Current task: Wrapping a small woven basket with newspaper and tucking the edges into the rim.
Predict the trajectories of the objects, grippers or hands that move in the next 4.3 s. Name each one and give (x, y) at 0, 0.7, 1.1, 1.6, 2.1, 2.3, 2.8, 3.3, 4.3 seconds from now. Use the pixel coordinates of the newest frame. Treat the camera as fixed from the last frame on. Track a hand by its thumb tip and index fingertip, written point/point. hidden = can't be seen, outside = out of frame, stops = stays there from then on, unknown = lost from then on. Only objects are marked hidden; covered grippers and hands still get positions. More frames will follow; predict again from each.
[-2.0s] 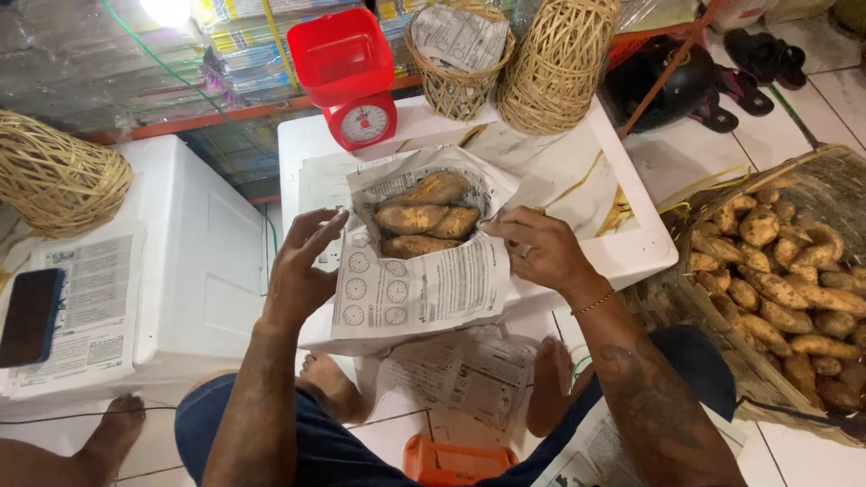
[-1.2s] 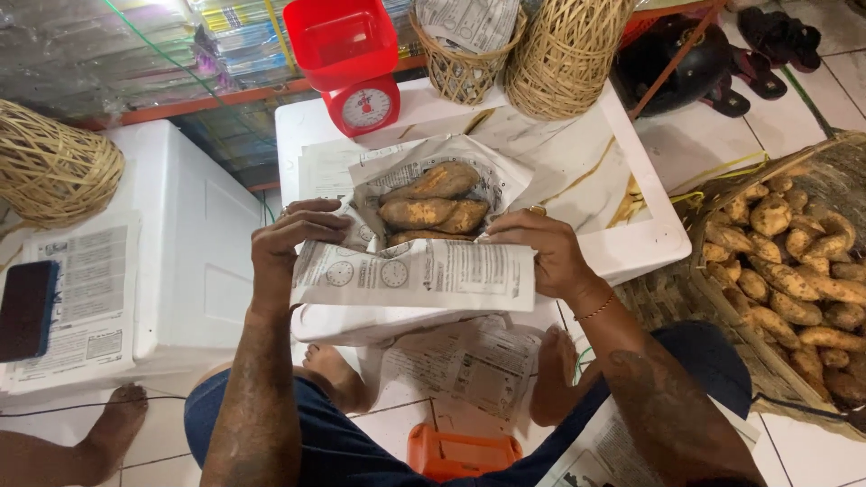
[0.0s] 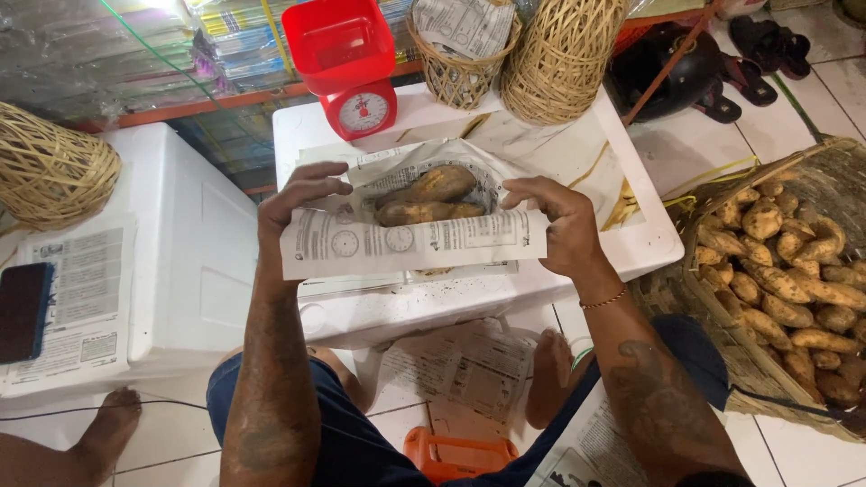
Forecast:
newspaper basket lining: (419, 237) (420, 201) (418, 193) (394, 212) (373, 214) (402, 240) (418, 230) (422, 210) (404, 209)
left hand: (355, 225)/(343, 186) (270, 181)/(298, 215) (308, 178)/(316, 165) (336, 214)/(313, 180) (358, 227)/(334, 186) (371, 237)/(371, 186) (388, 229)/(385, 203) (379, 215)/(376, 223) (347, 215)/(359, 213)
right hand: (500, 221)/(502, 178) (539, 188)/(529, 219) (542, 191)/(531, 218) (510, 217)/(495, 189) (387, 219)/(387, 197) (379, 213)/(360, 212) (369, 190)/(360, 178) (372, 161)/(360, 142) (404, 201)/(422, 155)

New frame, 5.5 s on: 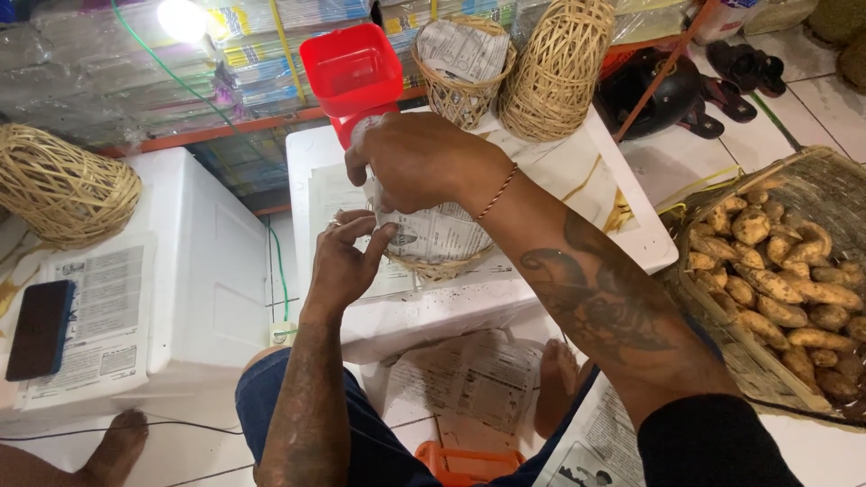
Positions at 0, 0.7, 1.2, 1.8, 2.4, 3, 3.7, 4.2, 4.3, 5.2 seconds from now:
newspaper basket lining: (436, 230) (425, 225) (440, 203) (432, 205) (427, 204) (436, 203) (422, 203) (420, 214) stops
left hand: (393, 227)/(392, 231) (379, 224)/(392, 237) (396, 218)/(385, 200) (393, 214)/(392, 217) (390, 200)/(389, 195) (393, 205)/(381, 179) (389, 232)/(397, 203) (387, 236)/(396, 198) (391, 238)/(396, 193) (401, 236)/(393, 200)
right hand: (387, 200)/(359, 186) (366, 135)/(384, 158) (486, 226)/(497, 232) (463, 231)/(489, 209) (472, 221)/(477, 207) (478, 198)/(488, 184) (438, 240)/(429, 214) (444, 242)/(427, 197) (445, 243)/(430, 192) (433, 235)/(432, 192)

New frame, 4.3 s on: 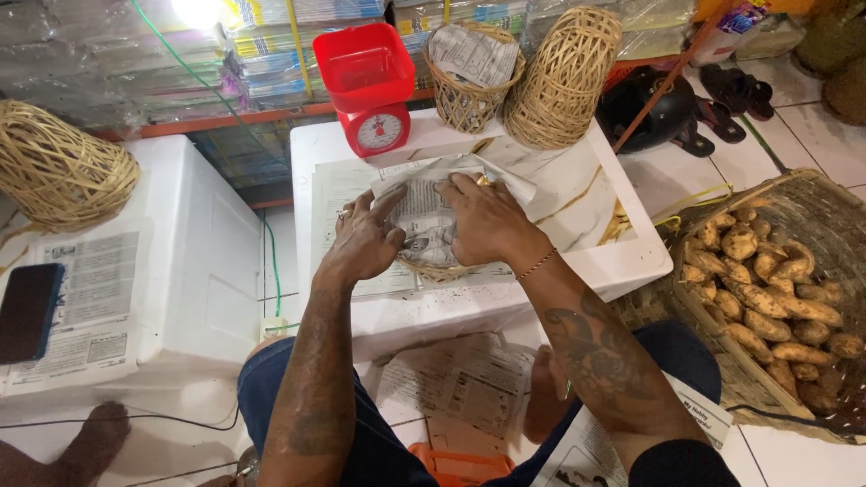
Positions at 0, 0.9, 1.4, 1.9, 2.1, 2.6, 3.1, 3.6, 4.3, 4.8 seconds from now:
newspaper basket lining: (428, 214) (428, 214) (433, 224) (440, 215) (440, 216) (440, 218) (446, 214) (455, 202) (491, 228) (494, 218)
small woven basket of sweet potatoes: (441, 253) (441, 253) (441, 253) (441, 253) (441, 253) (441, 253) (447, 233) (450, 224) (446, 225) (443, 213)
left hand: (400, 236)/(405, 192) (410, 234)/(402, 199) (413, 243)/(404, 200) (415, 243)/(402, 201) (415, 243)/(403, 201) (419, 247)/(405, 202) (421, 242)/(398, 246) (405, 210)/(373, 195) (403, 216)/(388, 197) (405, 205)/(396, 181)
right hand: (454, 244)/(440, 193) (441, 235)/(441, 193) (417, 235)/(409, 199) (466, 192)/(460, 177) (460, 191)/(464, 177) (453, 185)/(462, 177) (520, 211)/(510, 210) (523, 249)/(510, 259) (524, 253)/(516, 259) (536, 269)/(531, 272)

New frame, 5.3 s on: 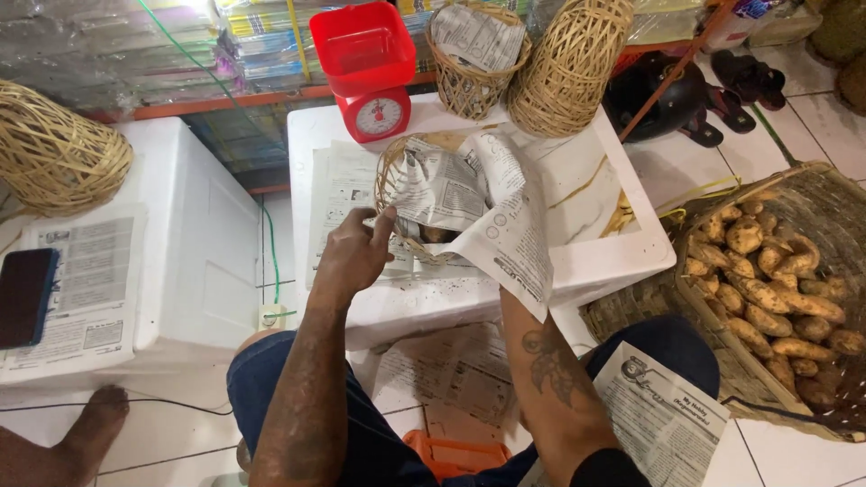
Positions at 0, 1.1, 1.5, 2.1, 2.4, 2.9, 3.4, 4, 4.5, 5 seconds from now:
newspaper basket lining: (490, 216) (472, 256) (472, 238) (462, 206) (462, 219) (470, 231) (469, 207) (452, 170) (447, 172) (447, 196)
small woven basket of sweet potatoes: (436, 210) (444, 196) (440, 236) stops
left hand: (400, 210)/(378, 218) (405, 262)/(410, 217) (399, 228)/(407, 216) (386, 203)/(399, 200) (409, 221)/(394, 178) (394, 230)/(398, 222) (381, 217)/(383, 207) (386, 191)/(393, 173) (392, 193)/(337, 199) (423, 221)/(391, 195)
right hand: (537, 260)/(533, 260) (537, 208)/(536, 198) (527, 185)/(528, 172) (526, 168)/(525, 151) (529, 162)/(526, 144) (542, 167)/(531, 147) (538, 186)/(530, 167) (543, 94)/(571, 70) (440, 108)/(470, 125) (429, 172)/(429, 137)

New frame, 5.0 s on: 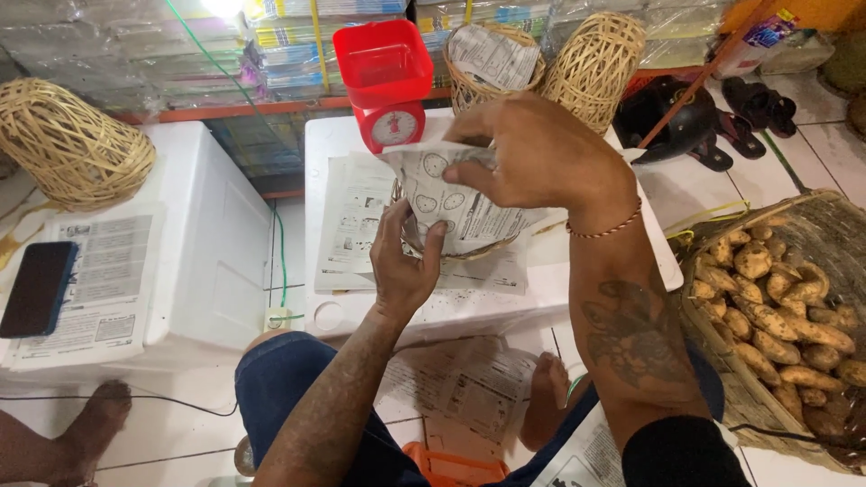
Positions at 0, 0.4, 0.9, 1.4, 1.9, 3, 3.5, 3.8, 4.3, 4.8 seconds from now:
newspaper basket lining: (463, 203) (469, 202) (457, 196) (468, 208) (467, 211) (466, 199) (494, 161) (460, 211) (473, 215) (469, 178)
left hand: (438, 226)/(409, 201) (449, 226)/(432, 193) (441, 225)/(385, 204) (442, 233)/(424, 213) (434, 222)/(430, 233) (417, 225)/(422, 250) (415, 228)/(424, 228) (413, 224)/(417, 237) (414, 226)/(416, 225) (411, 225)/(411, 229)
right hand: (448, 178)/(449, 146) (441, 147)/(442, 148) (445, 132)/(482, 151) (425, 141)/(417, 129) (385, 168)/(415, 138) (361, 115)/(393, 91) (403, 196)/(410, 204) (383, 133)/(415, 147) (403, 160)/(398, 161) unknown

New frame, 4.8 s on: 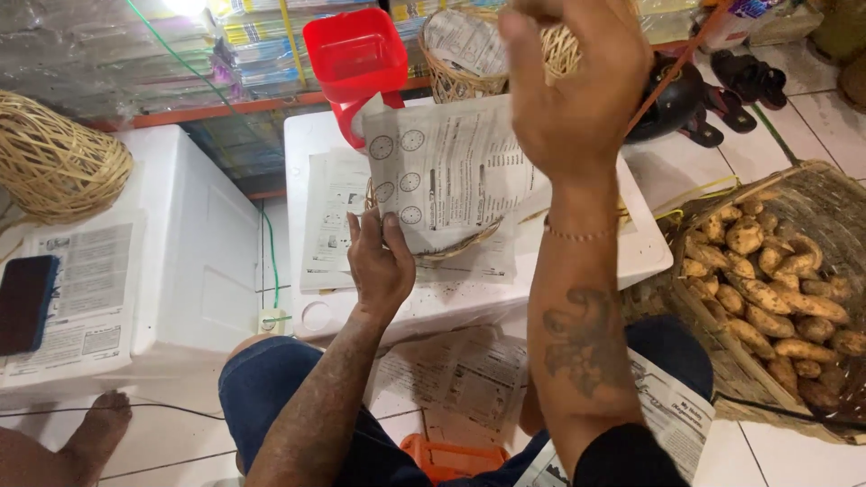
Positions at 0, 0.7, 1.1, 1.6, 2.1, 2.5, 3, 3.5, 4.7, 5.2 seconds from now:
newspaper basket lining: (447, 169) (473, 155) (466, 184) (451, 193) (453, 199) (456, 197) (426, 154) (458, 193) (432, 172) (425, 183)
left hand: (389, 220)/(391, 223) (476, 165)/(412, 83) (538, 111)/(547, 61) (554, 108)/(574, 105) (542, 112)/(562, 113) (538, 88)/(551, 85) (523, 182)/(509, 178) (517, 125)/(496, 104) (399, 228)/(386, 229) (396, 220)/(367, 201)

